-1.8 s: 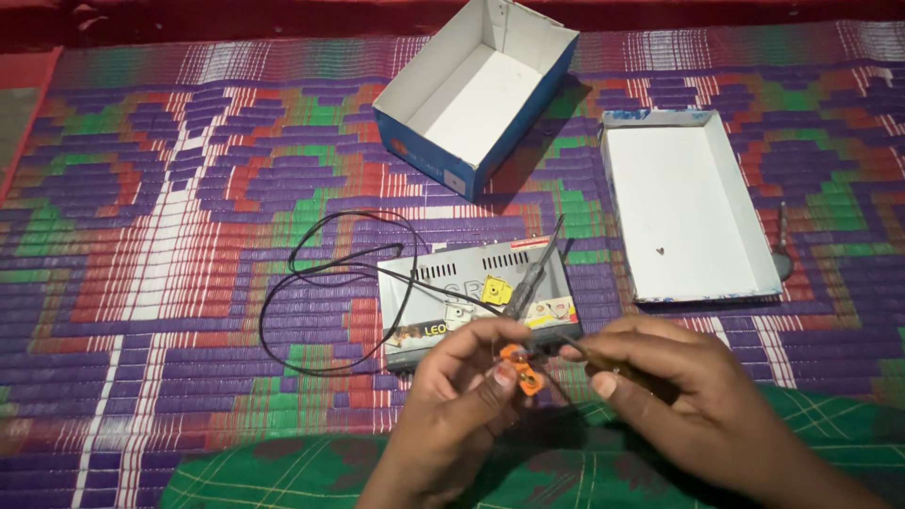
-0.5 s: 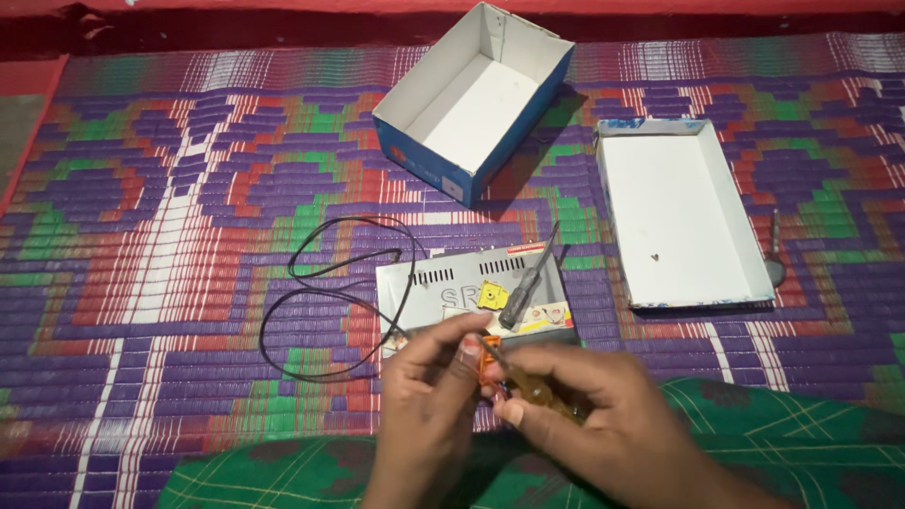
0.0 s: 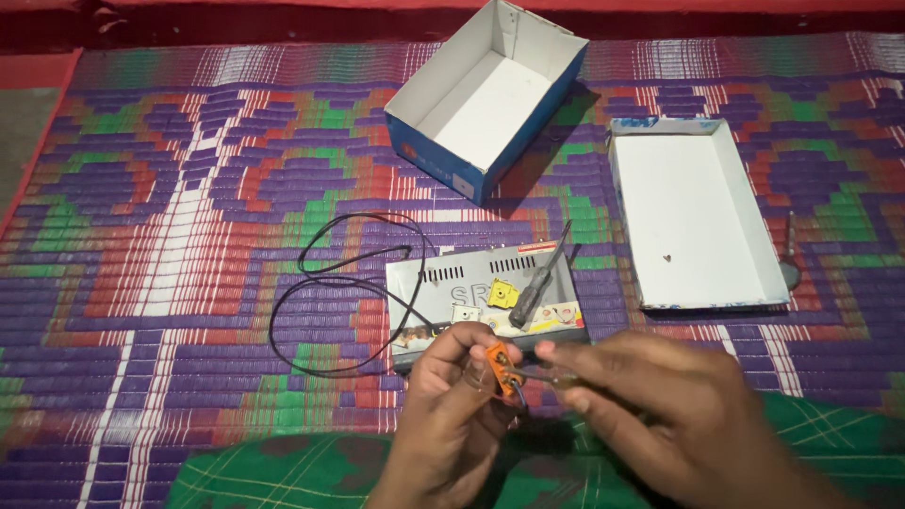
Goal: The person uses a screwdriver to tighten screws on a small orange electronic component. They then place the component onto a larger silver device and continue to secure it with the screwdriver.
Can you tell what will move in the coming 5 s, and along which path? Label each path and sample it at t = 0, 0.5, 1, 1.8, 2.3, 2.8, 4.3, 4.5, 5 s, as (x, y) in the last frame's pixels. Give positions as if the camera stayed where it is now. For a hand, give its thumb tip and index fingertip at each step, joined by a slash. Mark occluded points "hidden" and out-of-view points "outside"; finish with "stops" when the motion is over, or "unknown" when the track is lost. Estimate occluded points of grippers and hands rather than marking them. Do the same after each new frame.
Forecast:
yellow-handled screwdriver: (573, 380) (566, 380) (575, 384) (577, 385) (587, 383) (591, 366) (583, 377) stops
left hand: (479, 356)/(490, 350) (472, 342)/(479, 343) (478, 344)/(483, 347) (471, 346)/(486, 343) (493, 350)/(499, 344) (494, 358)/(511, 364) (479, 348)/(498, 356) (479, 348)/(496, 352) (468, 348)/(483, 343)
right hand: (578, 406)/(553, 353) (568, 401)/(546, 366) (567, 397)/(553, 362) (569, 395)/(554, 365) (566, 400)/(558, 368) (573, 367)/(593, 374) (582, 405)/(563, 359) (578, 405)/(567, 360) (577, 414)/(565, 369)

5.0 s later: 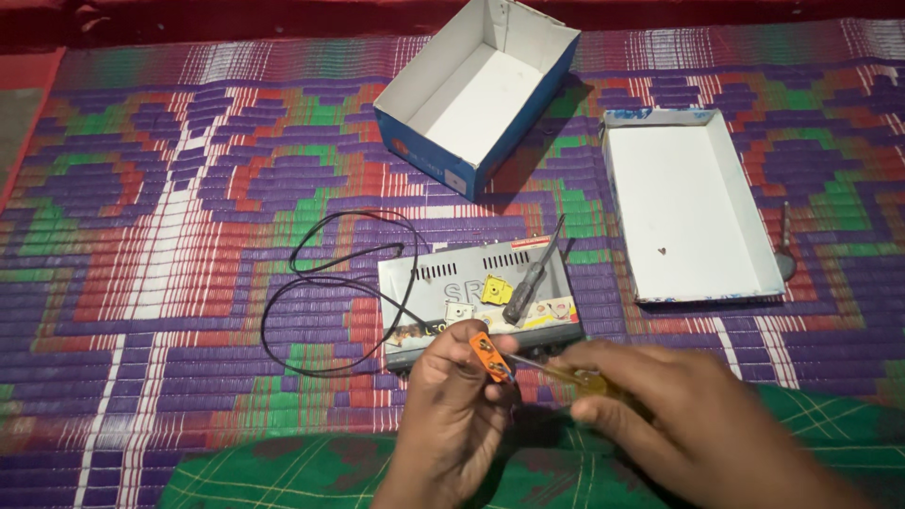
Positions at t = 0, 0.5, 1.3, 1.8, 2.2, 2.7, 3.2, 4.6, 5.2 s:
small orange plug component: (489, 356) (472, 349) (472, 344) (483, 354) (483, 355) (481, 356) (489, 360) stops
yellow-handled screwdriver: (583, 380) (590, 378) (592, 359) (594, 366) (600, 370) (592, 378) stops
left hand: (464, 347)/(479, 341) (447, 340)/(466, 332) (443, 341)/(460, 337) (456, 342)/(471, 336) (457, 343)/(470, 338) (449, 346)/(467, 334) (464, 348)/(476, 342) (467, 345)/(483, 337) (475, 347)/(493, 346)
right hand: (573, 413)/(562, 367) (610, 414)/(599, 374) (620, 394)/(614, 344) (630, 363)/(613, 362) (622, 396)/(623, 363) (609, 395)/(599, 357) (605, 397)/(597, 362) (606, 408)/(605, 372) (601, 407)/(594, 361)

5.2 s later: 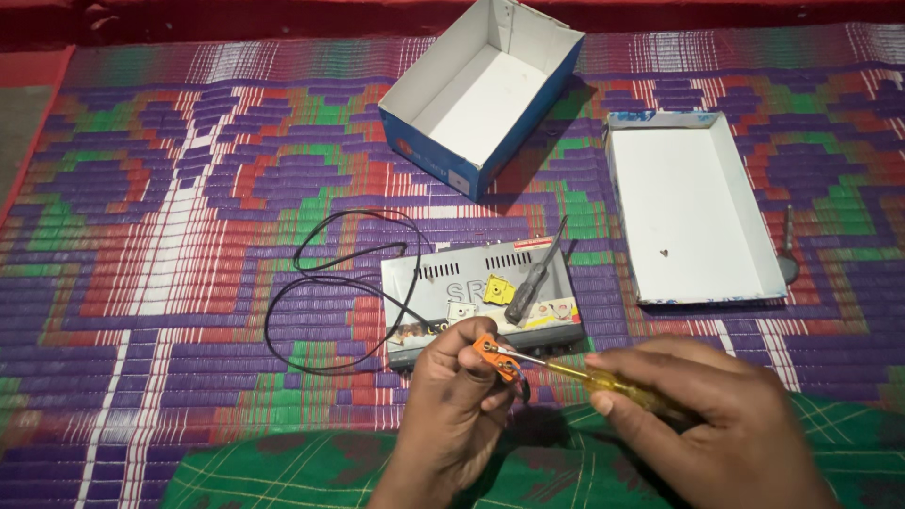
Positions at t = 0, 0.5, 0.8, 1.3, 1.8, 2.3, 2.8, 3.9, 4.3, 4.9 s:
small orange plug component: (496, 358) (499, 365) (493, 362) (499, 365) (503, 366) (501, 365) (520, 369) (496, 360) stops
left hand: (477, 344)/(495, 344) (477, 346)/(502, 349) (484, 346)/(494, 345) (477, 353)/(499, 354) (479, 353)/(499, 348) (478, 353)/(501, 351) (500, 357)/(513, 355) (483, 347)/(497, 342) (469, 344)/(494, 342) (487, 342)/(501, 347)
right hand: (602, 405)/(595, 359) (614, 423)/(607, 390) (607, 413)/(602, 363) (617, 417)/(611, 366) (610, 396)/(603, 359) (605, 420)/(601, 388) (579, 402)/(556, 363) (587, 402)/(575, 359) (598, 407)/(587, 361) (602, 400)/(595, 363)

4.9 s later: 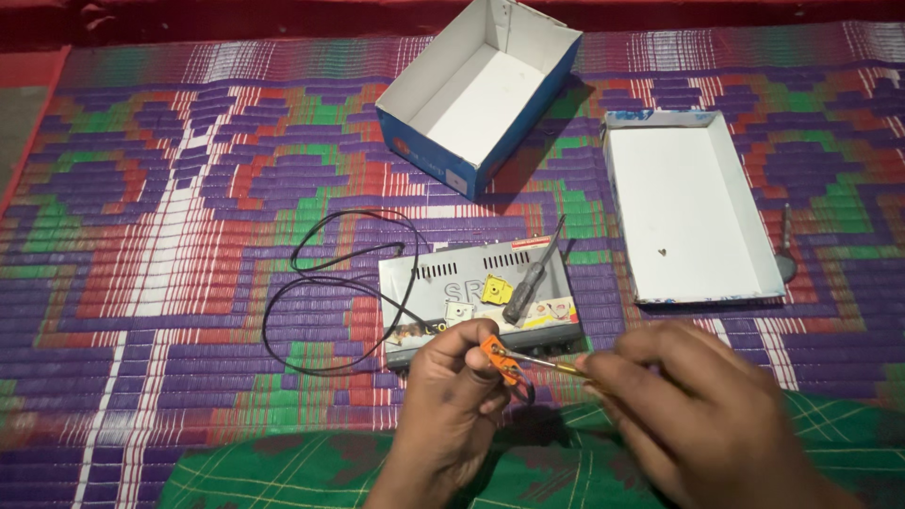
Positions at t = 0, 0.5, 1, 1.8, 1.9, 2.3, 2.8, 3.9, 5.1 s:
small orange plug component: (501, 361) (507, 363) (511, 363) (520, 358) (520, 358) (525, 357) (535, 366) (519, 353) (531, 358)
yellow-handled screwdriver: (587, 373) (597, 376) (587, 359) (606, 378) (603, 378) (639, 353) (644, 350) (640, 361) (602, 419)
left hand: (485, 342)/(499, 347) (486, 345)/(503, 352) (493, 351)/(507, 349) (502, 353)/(511, 346) (505, 357)/(510, 346) (511, 351)/(516, 346) (523, 361)/(524, 356) (506, 349)/(506, 342) (517, 362)/(507, 350)
right hand: (600, 401)/(594, 364) (578, 412)/(578, 357) (613, 382)/(592, 355) (547, 396)/(545, 365) (547, 391)/(542, 369) (590, 343)/(570, 331) (600, 330)/(582, 329) (572, 362)/(575, 338) (550, 373)/(566, 358)

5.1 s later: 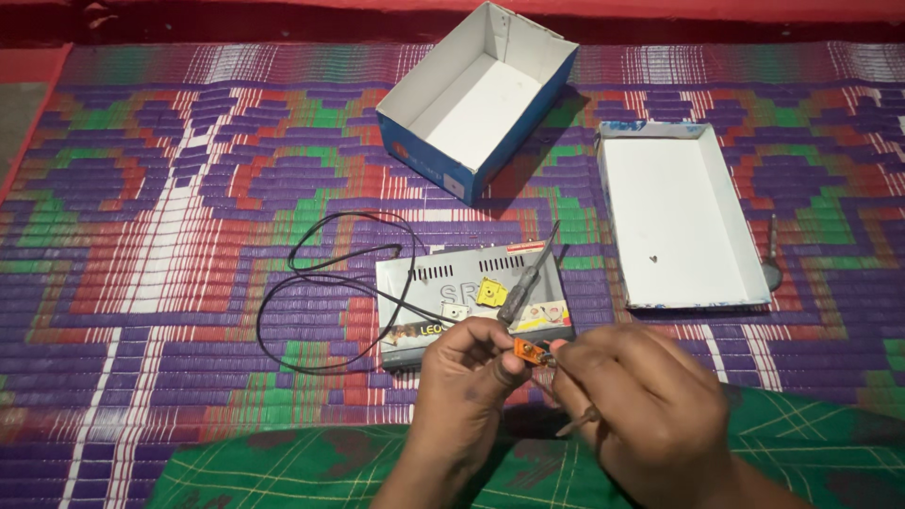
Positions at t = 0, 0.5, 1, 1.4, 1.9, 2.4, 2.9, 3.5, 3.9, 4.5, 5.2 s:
small orange plug component: (532, 352) (530, 350) (530, 349) (528, 349) (531, 347) (532, 349) (537, 364) (494, 353) (490, 348) (486, 342) (481, 341)
yellow-handled screwdriver: (601, 410) (595, 414) (592, 416) (587, 420) (587, 415) (583, 398) (617, 364) (624, 355) (616, 362) (603, 367) (595, 368)
left hand: (518, 357)/(507, 346) (518, 355)/(508, 344) (517, 354)/(509, 343) (521, 356)/(508, 346) (527, 359)/(512, 347) (535, 360)/(523, 349) (526, 362)/(519, 352) (478, 344)/(488, 341) (476, 342)/(489, 328) (465, 337)/(485, 321) (462, 330)/(480, 318)
right hand: (551, 366)/(567, 351) (537, 362)/(562, 354) (535, 366)/(558, 355) (533, 367)/(554, 353) (540, 373)/(547, 347) (549, 371)/(548, 346) (549, 405)/(565, 371) (619, 384)/(583, 312) (632, 395)/(626, 351) (629, 403)/(627, 367) (627, 420)/(616, 380)

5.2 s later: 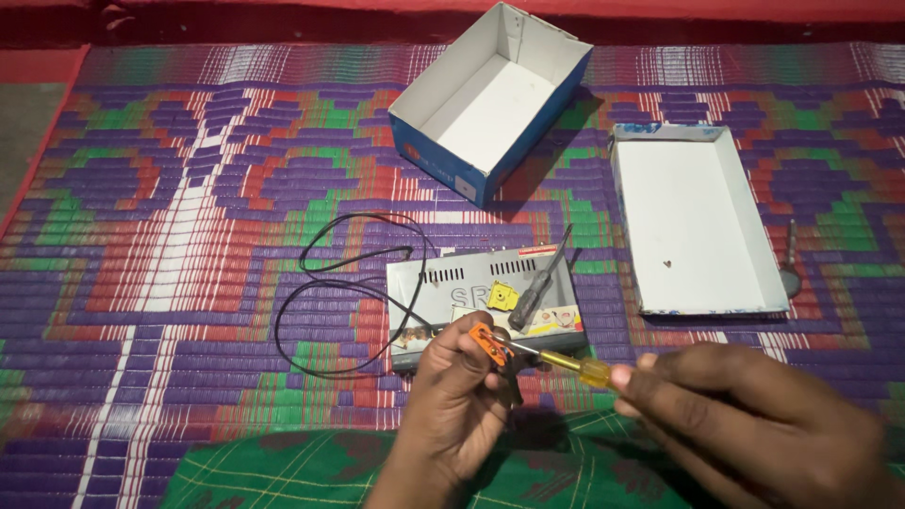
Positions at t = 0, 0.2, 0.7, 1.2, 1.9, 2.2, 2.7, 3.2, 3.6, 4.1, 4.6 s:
small orange plug component: (489, 345) (490, 346) (493, 346) (494, 351) (496, 355) (497, 354) (498, 352) (502, 358) (506, 359) (506, 358) (512, 368)
yellow-handled screwdriver: (605, 376) (606, 376) (607, 378) (614, 374) (605, 386) (605, 386) (595, 393) (602, 397) (604, 405) (592, 384) (602, 409)
left hand: (470, 334)/(489, 322) (470, 336)/(488, 329) (472, 337)/(491, 332) (485, 347)/(497, 330) (498, 357)/(500, 339) (482, 343)/(500, 335) (481, 339)/(497, 328) (492, 344)/(499, 341) (493, 344)/(504, 341) (491, 342)/(505, 341) (503, 351)/(513, 347)
right hand: (638, 430)/(627, 388) (634, 424)/(635, 381) (637, 379)/(656, 379) (634, 410)/(632, 362) (622, 413)/(616, 371) (612, 416)/(607, 365) (596, 424)/(599, 382) (600, 427)/(595, 377) (619, 386)/(591, 416) (593, 414)/(592, 376) (620, 402)/(620, 433)

